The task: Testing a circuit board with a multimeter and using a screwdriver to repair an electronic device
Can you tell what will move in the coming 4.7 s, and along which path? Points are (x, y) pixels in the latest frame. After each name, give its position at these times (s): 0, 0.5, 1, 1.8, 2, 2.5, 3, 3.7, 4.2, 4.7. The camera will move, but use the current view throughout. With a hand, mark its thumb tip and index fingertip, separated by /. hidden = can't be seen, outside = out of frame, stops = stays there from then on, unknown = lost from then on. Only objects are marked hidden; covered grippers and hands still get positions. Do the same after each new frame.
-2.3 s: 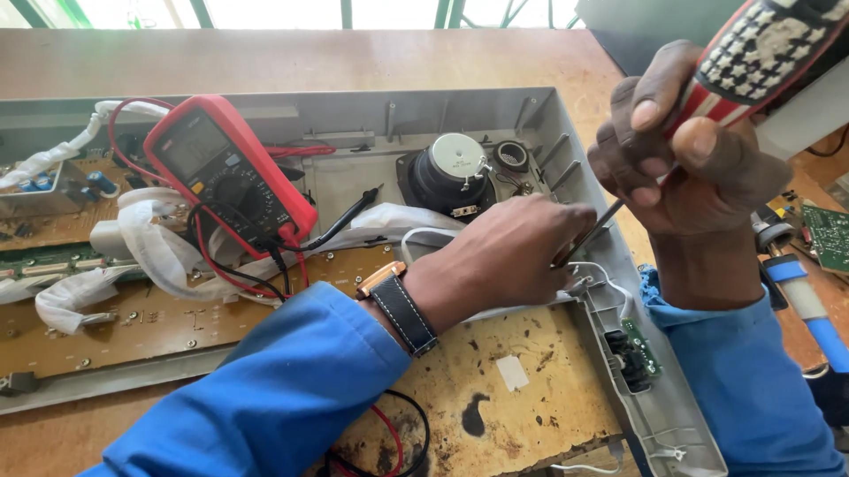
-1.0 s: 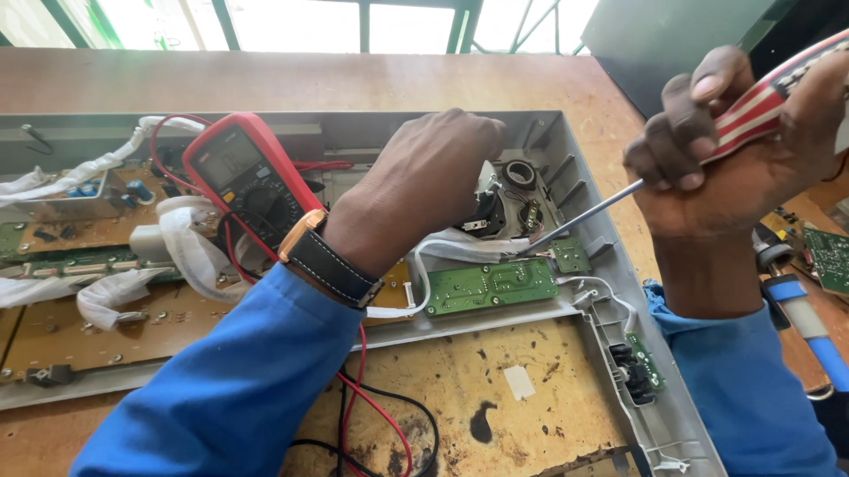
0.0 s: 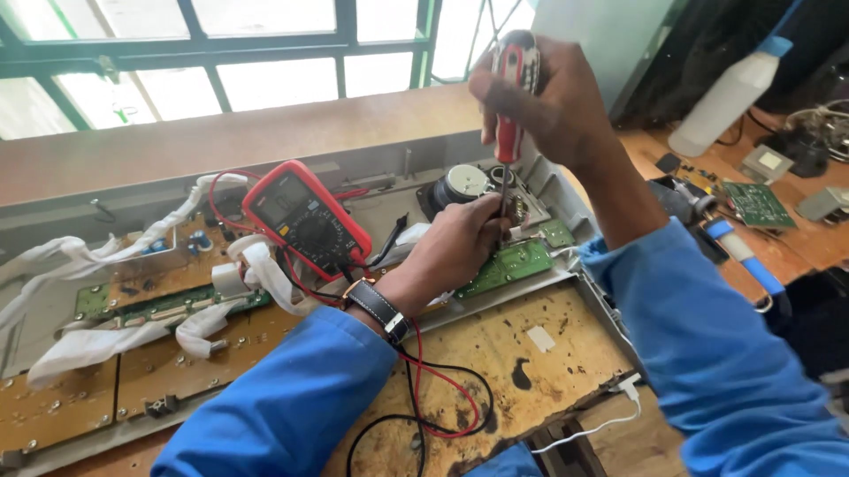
stars-and-stripes screwdriver: (508, 133) (524, 122) (507, 131) (540, 156) (540, 157) (531, 154) (535, 152) (533, 146) (529, 149) (527, 153)
left hand: (497, 221)/(501, 226) (498, 223)/(490, 230) (486, 221)/(491, 228) (512, 223)/(501, 234) (510, 222)/(501, 233) (509, 224)/(505, 233) (503, 232)/(501, 237) (487, 252)/(495, 246) stops
right hand: (471, 83)/(483, 93) (525, 25)/(490, 56) (509, 26)/(468, 66) (574, 59)/(535, 90) (567, 58)/(537, 96) (559, 57)/(522, 93) (555, 58)/(529, 95) (574, 47)/(540, 70) (581, 62)/(539, 70) (584, 54)/(528, 74)

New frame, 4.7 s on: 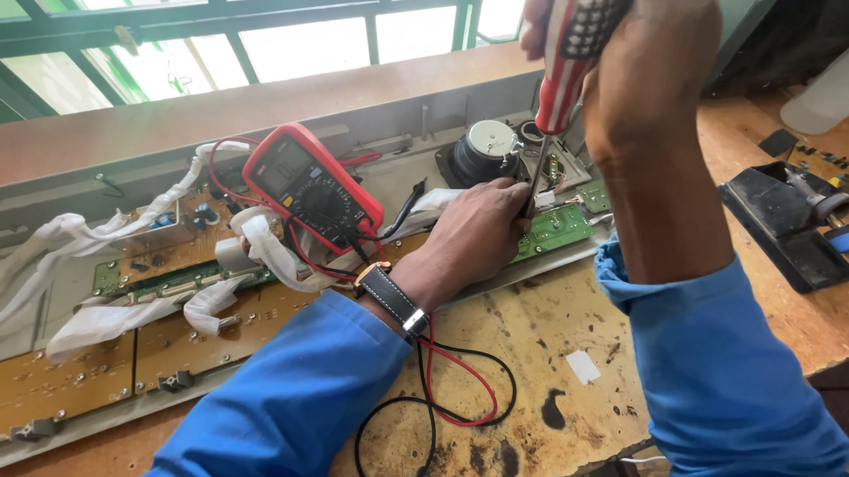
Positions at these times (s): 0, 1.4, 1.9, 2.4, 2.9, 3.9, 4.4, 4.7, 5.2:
stars-and-stripes screwdriver: (558, 98) (558, 103) (559, 99) (558, 99) (560, 91) (595, 83) (587, 87) (586, 89) (570, 83)
right hand: outside (621, 2)/(577, 42) (599, 123)/(572, 133) (639, 156)/(606, 158) (750, 24)/(673, 43) outside outside/(600, 28) outside/(589, 6) outside

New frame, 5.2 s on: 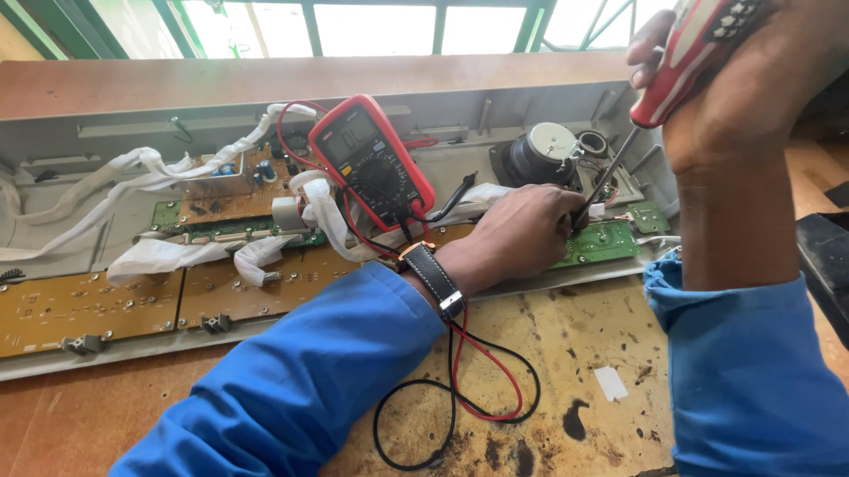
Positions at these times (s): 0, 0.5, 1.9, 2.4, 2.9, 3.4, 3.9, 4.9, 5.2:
stars-and-stripes screwdriver: (663, 93) (753, 87) (622, 119) (617, 120) (616, 128) (609, 122) (604, 122) (592, 110) (573, 107)
left hand: (554, 231)/(566, 230) (581, 197)/(580, 203) (498, 250)/(515, 229) (498, 252)/(511, 234) (562, 205)/(574, 206) (555, 205)/(551, 213) (530, 222)/(558, 208) (545, 200)/(547, 193) (563, 200)/(533, 196)
right hand: outside/(665, 7) outside/(808, 17) outside/(628, 38) outside/(630, 37) outside/(651, 24) outside/(622, 56) outside/(605, 49) (635, 10)/(593, 21) outside/(583, 29)

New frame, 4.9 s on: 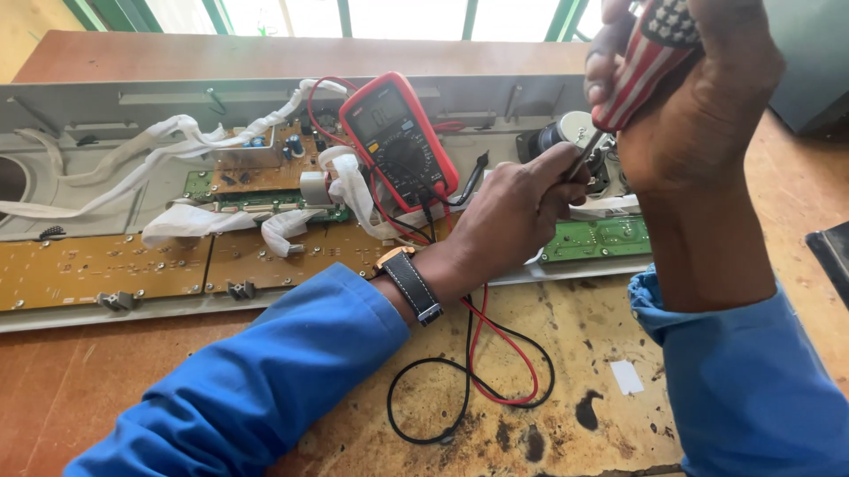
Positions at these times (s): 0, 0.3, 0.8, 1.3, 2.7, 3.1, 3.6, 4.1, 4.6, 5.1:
stars-and-stripes screwdriver: (627, 93) (609, 89) (615, 97) (623, 100) (632, 107) (728, 84) (781, 114) (742, 132) (708, 141) (700, 146)
left hand: (570, 187)/(573, 179) (590, 187)/(558, 182) (593, 190)/(553, 181) (586, 188)/(561, 176) (520, 224)/(535, 205) (541, 204)/(562, 188) (588, 132)/(608, 124) (565, 232)/(594, 192) (529, 261)/(559, 246) (531, 261)/(552, 246)
right hand: outside outside/(626, 7) outside/(638, 15) (716, 22)/(639, 85) (617, 62)/(655, 83) (709, 2)/outside (784, 22)/(800, 41) (755, 28)/(761, 66) (711, 52)/(725, 70) (705, 56)/(712, 77)

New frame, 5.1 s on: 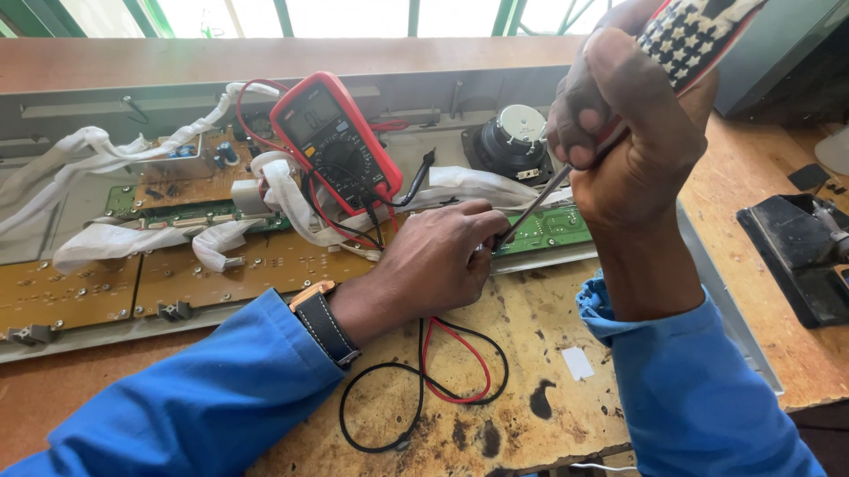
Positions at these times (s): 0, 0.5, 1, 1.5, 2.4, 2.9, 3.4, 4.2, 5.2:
stars-and-stripes screwdriver: (608, 138) (589, 140) (588, 132) (592, 147) (547, 109) (575, 108) (616, 123) (687, 105) (652, 112)
left hand: (477, 258)/(497, 242) (522, 217)/(532, 229) (534, 217)/(521, 228) (540, 229)/(508, 230) (521, 216)/(512, 210) (528, 222)/(499, 220) (499, 251)/(506, 226) (526, 115)/(547, 88) (567, 220)/(589, 211)
right hand: (600, 48)/(613, 69) (748, 31)/(556, 110) outside/(641, 5) (740, 2)/(589, 54) (487, 96)/(513, 70) (504, 83)/(529, 71) (598, 44)/(608, 76) (664, 10)/(677, 47) (622, 32)/(640, 76)

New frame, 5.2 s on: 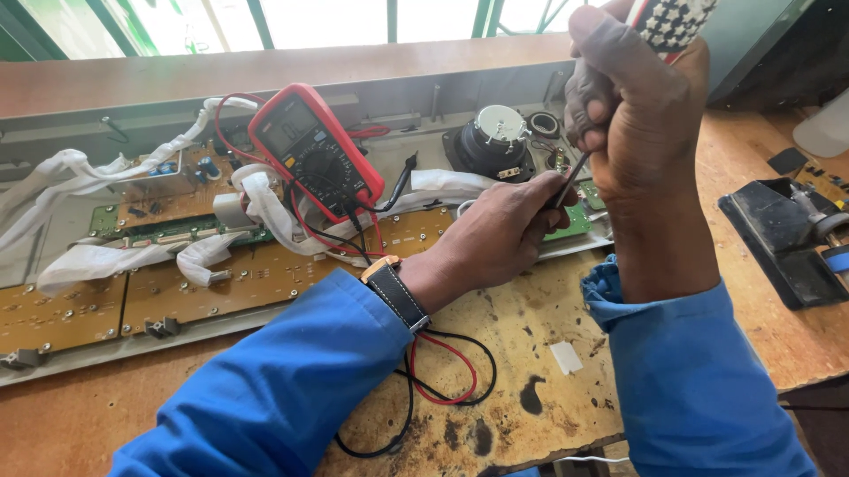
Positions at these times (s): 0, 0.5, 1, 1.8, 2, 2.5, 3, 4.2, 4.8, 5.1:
stars-and-stripes screwdriver: (614, 106) (618, 103) (625, 137) (617, 103) (612, 90) (627, 92) (672, 96) (685, 113) (737, 91) (726, 88)
small green circuit board: (549, 224) (549, 224) (549, 224) (549, 224) (549, 224) (549, 224) (549, 224) (536, 224) (532, 197) (535, 181)
left hand: (544, 216)/(564, 206) (532, 222)/(555, 216) (574, 215)/(581, 207) (588, 198)/(555, 186) (560, 202)/(556, 186) (578, 201)/(555, 183) (535, 222)/(557, 204) (521, 236)/(519, 211) (522, 186)/(510, 203) (529, 164)/(517, 188)
right hand: (575, 31)/(597, 72) (678, 5)/(619, 31) (782, 5)/(651, 25) (581, 27)/(622, 0) (556, 34)/(623, 2) (575, 29)/(628, 29) (662, 7)/outside (714, 0)/(719, 74) (805, 39)/(752, 41) (804, 41)/(730, 63)

